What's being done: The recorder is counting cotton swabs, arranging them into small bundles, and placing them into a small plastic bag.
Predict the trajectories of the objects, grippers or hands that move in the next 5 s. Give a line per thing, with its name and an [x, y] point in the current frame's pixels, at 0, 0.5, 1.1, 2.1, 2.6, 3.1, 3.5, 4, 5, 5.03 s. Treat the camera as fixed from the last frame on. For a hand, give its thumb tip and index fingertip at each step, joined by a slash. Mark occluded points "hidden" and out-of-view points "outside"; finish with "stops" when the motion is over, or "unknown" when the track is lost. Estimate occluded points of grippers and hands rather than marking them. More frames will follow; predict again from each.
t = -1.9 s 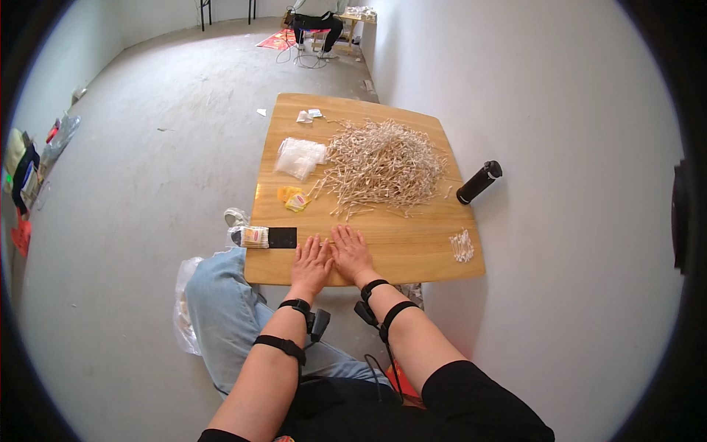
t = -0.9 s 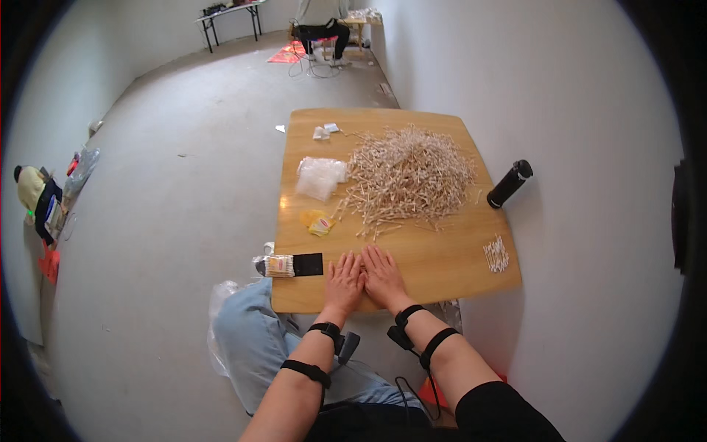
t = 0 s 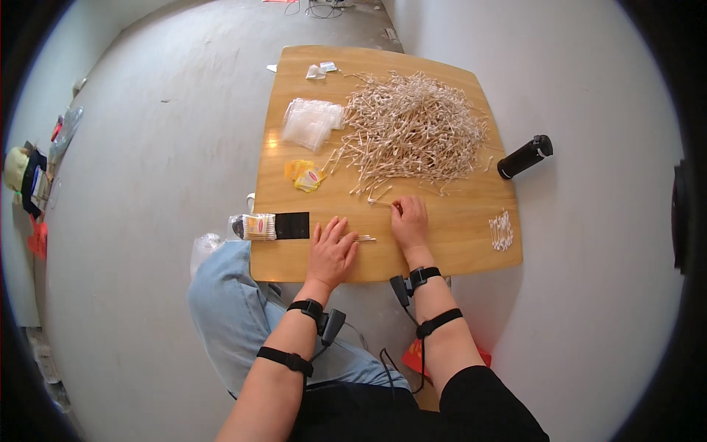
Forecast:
left hand: [355, 245]/[353, 234] [355, 243]/[353, 222] [351, 243]/[349, 226] [354, 244]/[342, 231] [352, 243]/[341, 231] [357, 242]/[349, 222] [346, 237]/[341, 224] [334, 229]/[320, 216] [341, 229]/[341, 219] [340, 230]/[339, 218]
right hand: [392, 207]/[396, 204] [369, 225]/[371, 220] [365, 215]/[369, 214] [377, 215]/[380, 214] [369, 213]/[370, 210] [369, 218]/[369, 210] [364, 224]/[363, 221] [360, 201]/[361, 198] [379, 214]/[379, 209] [378, 214]/[378, 208]

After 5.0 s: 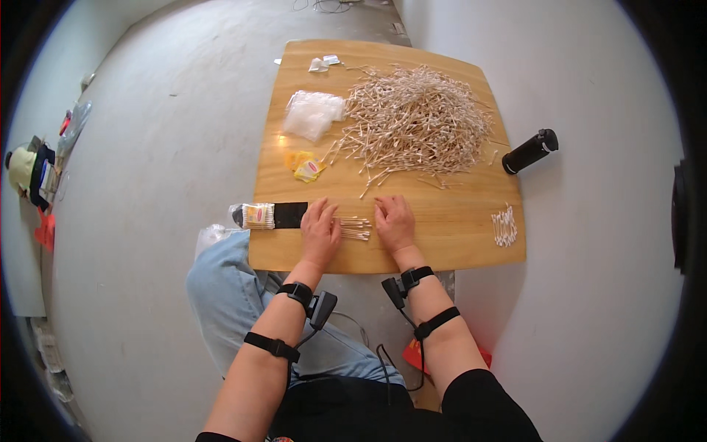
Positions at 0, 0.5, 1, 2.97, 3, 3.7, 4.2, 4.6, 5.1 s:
left hand: [340, 222]/[339, 209] [343, 228]/[332, 206] [350, 229]/[340, 203] [349, 230]/[343, 210] [350, 231]/[344, 211] [341, 228]/[335, 208] [342, 230]/[335, 208] [347, 234]/[342, 211] [353, 240]/[347, 212]
right hand: [379, 206]/[379, 200] [375, 204]/[376, 201] [363, 196]/[359, 191] [369, 234]/[371, 213] [368, 237]/[369, 214] unknown

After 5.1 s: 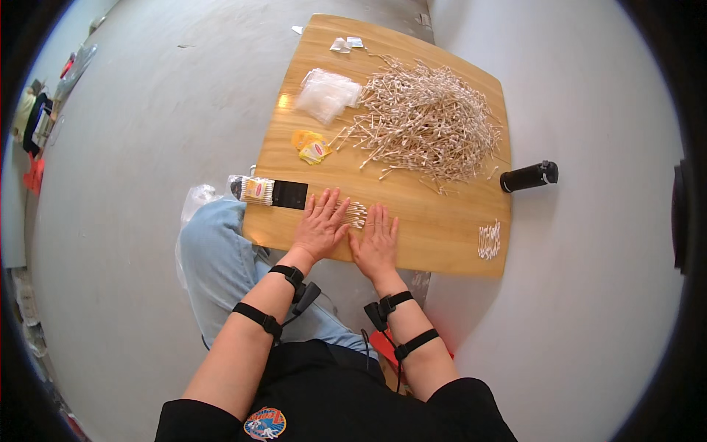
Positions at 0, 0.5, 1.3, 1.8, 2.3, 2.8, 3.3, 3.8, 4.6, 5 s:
right hand: [352, 234]/[375, 207] [343, 226]/[355, 201] [348, 223]/[361, 201] [362, 209]/[363, 205] [362, 212]/[362, 209] [346, 228]/[357, 199] [342, 222]/[351, 195] [340, 221]/[351, 194] [364, 221]/[360, 220] [368, 224]/[362, 223]

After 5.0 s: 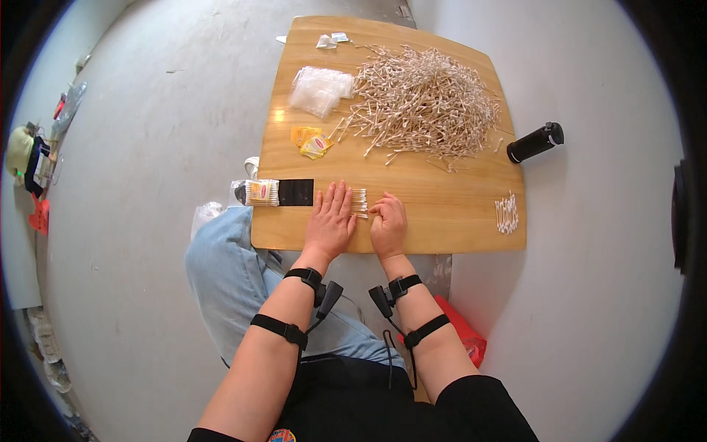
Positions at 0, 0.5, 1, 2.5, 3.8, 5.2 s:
right hand: [380, 212]/[374, 212] [376, 213]/[372, 213] [377, 212]/[372, 213] [377, 212]/[372, 207] [371, 207]/[369, 195] [357, 218]/[361, 190]

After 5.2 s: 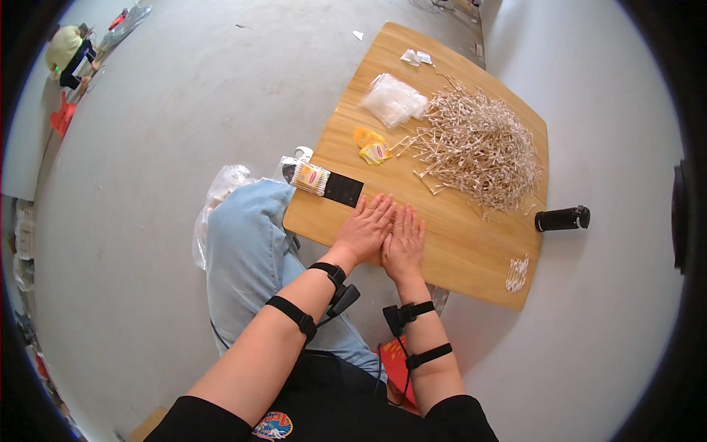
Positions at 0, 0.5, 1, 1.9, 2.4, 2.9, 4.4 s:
small bundle of cotton swabs: [392, 220] [395, 215] [351, 190] [342, 185] [343, 188] [336, 185] hidden
left hand: [389, 228]/[392, 204] [348, 182]/[349, 167] [308, 159]/[306, 162] [311, 158]/[312, 162] [309, 150]/[308, 172] [311, 150]/[309, 172] [300, 179]/[312, 154]
right hand: [387, 234]/[399, 210] [392, 227]/[408, 205] [358, 207]/[372, 183] [338, 197]/[352, 172] [339, 205]/[362, 178] [321, 199]/[349, 172] [313, 196]/[341, 168]

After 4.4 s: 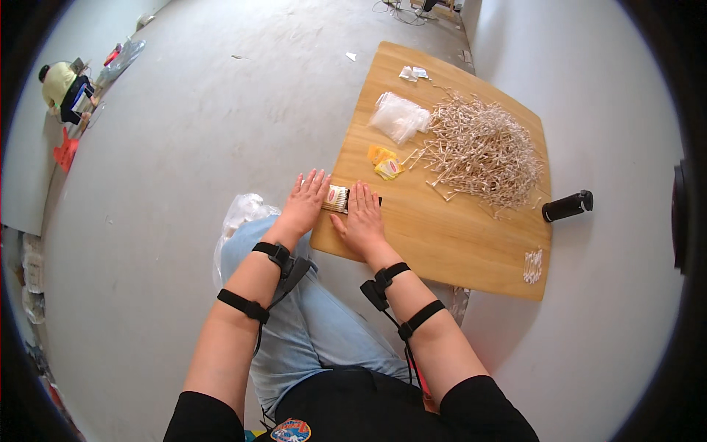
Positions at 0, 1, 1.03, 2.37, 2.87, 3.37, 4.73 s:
small clear labeled bag of cotton swabs: [334, 198] [334, 200] [333, 200] [394, 313] [388, 317] [393, 265] [379, 245]
left hand: [319, 200]/[328, 176] [326, 199]/[335, 176] [326, 200]/[335, 177] [402, 322]/[410, 309] [396, 330]/[404, 320] [399, 275]/[401, 264] [375, 235]/[379, 238]
right hand: [333, 216]/[357, 186] [326, 222]/[348, 190] [326, 222]/[348, 190] [401, 319]/[400, 319] [399, 328]/[404, 324] [402, 270]/[406, 269] [385, 241]/[391, 240]

